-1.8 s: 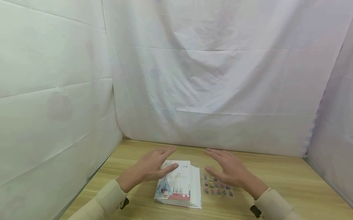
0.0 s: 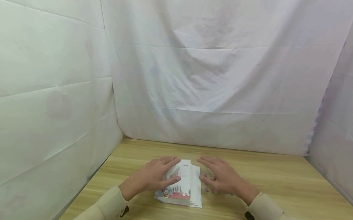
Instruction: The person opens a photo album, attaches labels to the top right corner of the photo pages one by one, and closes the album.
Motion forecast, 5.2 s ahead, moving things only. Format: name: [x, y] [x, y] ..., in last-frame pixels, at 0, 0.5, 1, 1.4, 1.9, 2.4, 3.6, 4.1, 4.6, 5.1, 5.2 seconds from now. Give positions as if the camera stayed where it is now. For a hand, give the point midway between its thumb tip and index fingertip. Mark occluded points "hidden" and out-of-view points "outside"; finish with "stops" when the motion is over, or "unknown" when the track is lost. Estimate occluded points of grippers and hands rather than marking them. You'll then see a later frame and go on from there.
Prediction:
right hand: [199, 170] [197, 173] [196, 174] [195, 176] [194, 179] [192, 180] [189, 181] [189, 179] [188, 181] stops

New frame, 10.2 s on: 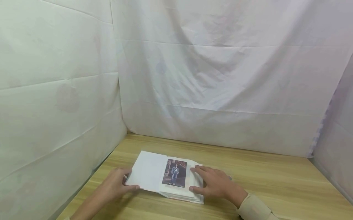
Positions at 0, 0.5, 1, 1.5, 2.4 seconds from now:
left hand: [135, 187] [136, 188] [134, 190] [134, 191] [143, 171]

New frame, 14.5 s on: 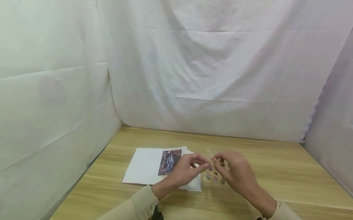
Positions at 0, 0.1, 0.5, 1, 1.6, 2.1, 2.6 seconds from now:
clear sheet of colorful stickers: [218, 170] [218, 170] [218, 170] [220, 172] [220, 175] [218, 176] [219, 178]
left hand: [211, 166] [211, 166] [210, 168] [211, 169] [209, 172] [206, 177] [208, 176]
right hand: [215, 162] [215, 162] [217, 159] [221, 158] [222, 160] stops

